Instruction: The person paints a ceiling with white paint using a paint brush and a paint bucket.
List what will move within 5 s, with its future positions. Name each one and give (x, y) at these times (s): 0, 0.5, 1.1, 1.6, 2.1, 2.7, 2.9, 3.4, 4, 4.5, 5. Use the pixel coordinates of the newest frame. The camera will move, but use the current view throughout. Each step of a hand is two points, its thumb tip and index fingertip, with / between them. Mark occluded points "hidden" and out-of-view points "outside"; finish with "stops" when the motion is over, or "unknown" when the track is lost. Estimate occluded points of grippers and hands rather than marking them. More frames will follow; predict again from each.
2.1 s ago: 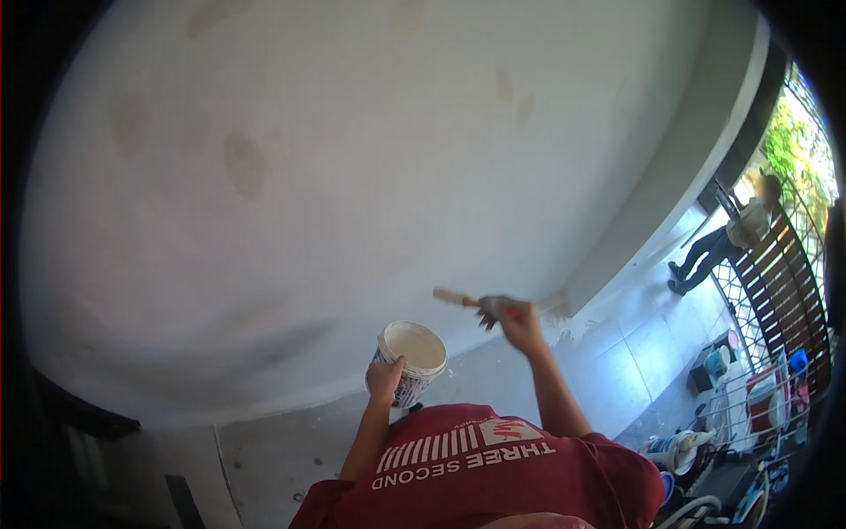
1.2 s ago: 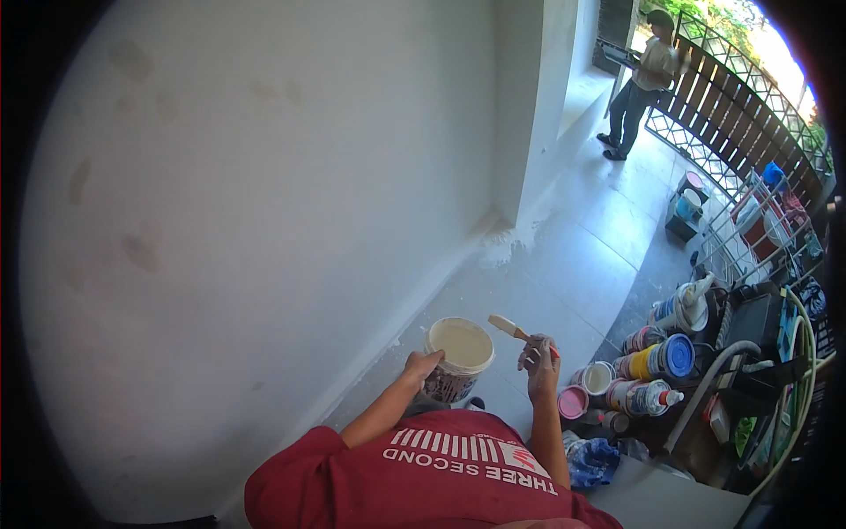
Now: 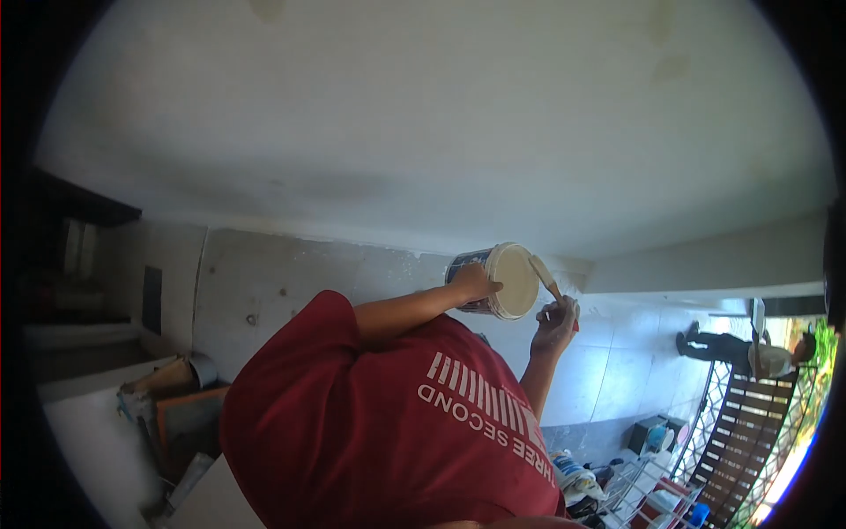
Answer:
white paint bucket: (496, 280) (438, 278) (387, 386) (384, 448) (338, 408) (323, 343) (318, 315) (337, 257) hidden hidden hidden
paint brush with red-tipped handle: (554, 291) (515, 279) (497, 285) (499, 281) (463, 295) (485, 262) (497, 199) (482, 147) (470, 136) (513, 136) (517, 142)
left hand: (500, 290)/(478, 286) (445, 279)/(439, 284) (387, 394)/(394, 389) (381, 442)/(381, 439) (343, 424)/(346, 421) (309, 343)/(315, 347) (309, 319)/(307, 324) (323, 254)/(326, 263) unknown
right hand: (574, 302)/(565, 300) (532, 277)/(521, 278) (515, 271)/(500, 280) (514, 272)/(498, 281) (480, 290)/(463, 293) (508, 262)/(487, 257) (519, 216)/(505, 198) (476, 164)/(482, 144) (472, 151)/(470, 135) (513, 149)/(518, 136) (506, 159)/(513, 144)

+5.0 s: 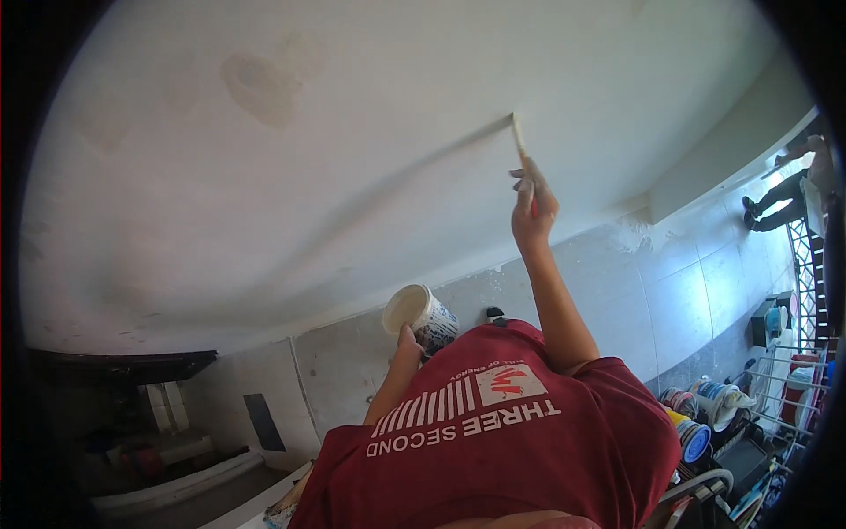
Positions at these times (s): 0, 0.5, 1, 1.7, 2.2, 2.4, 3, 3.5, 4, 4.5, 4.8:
white paint bucket: hidden hidden hidden hidden (415, 317) (414, 318) (417, 315) (419, 311) (415, 309) (378, 330) (354, 346)
paint brush with red-tipped handle: (525, 159) (511, 162) (478, 192) (508, 165) (481, 192) (495, 167) (484, 174) (493, 190) (460, 271) (425, 288) (379, 305)
right hand: (524, 181)/(523, 162) (525, 177)/(518, 160) (496, 206)/(485, 198) (512, 178)/(512, 167) (486, 203)/(482, 189) (506, 182)/(500, 165) (483, 188)/(483, 174) (495, 202)/(496, 186) (461, 269)/(460, 271) (440, 284)/(431, 285) (386, 305)/(384, 309)

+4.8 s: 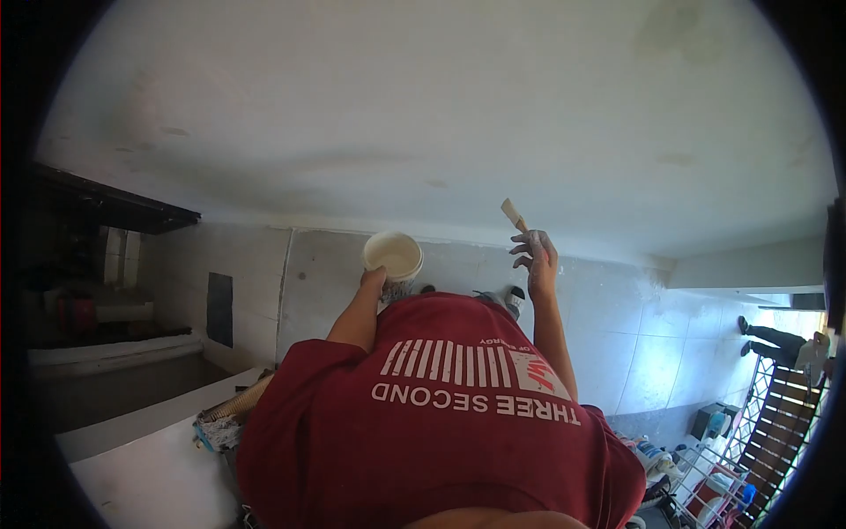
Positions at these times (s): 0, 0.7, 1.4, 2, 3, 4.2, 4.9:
white paint bucket: (394, 263) (370, 278) (362, 282) (366, 278) (363, 277) (369, 273) (378, 272)
paint brush with red-tipped handle: (524, 229) (482, 225) (390, 75) (404, 117) (398, 105) (383, 113) (415, 117)
left hand: (383, 266)/(379, 270) (360, 284)/(361, 285) (355, 289)/(352, 287) (358, 285)/(357, 285) (357, 281)/(357, 283) (364, 278)/(367, 282) (370, 275)/(369, 281)
right hand: (536, 233)/(524, 236) (498, 238)/(484, 235) (406, 81)/(407, 90) (412, 128)/(411, 120) (414, 125)/(412, 109) (398, 130)/(395, 115) (428, 137)/(429, 119)

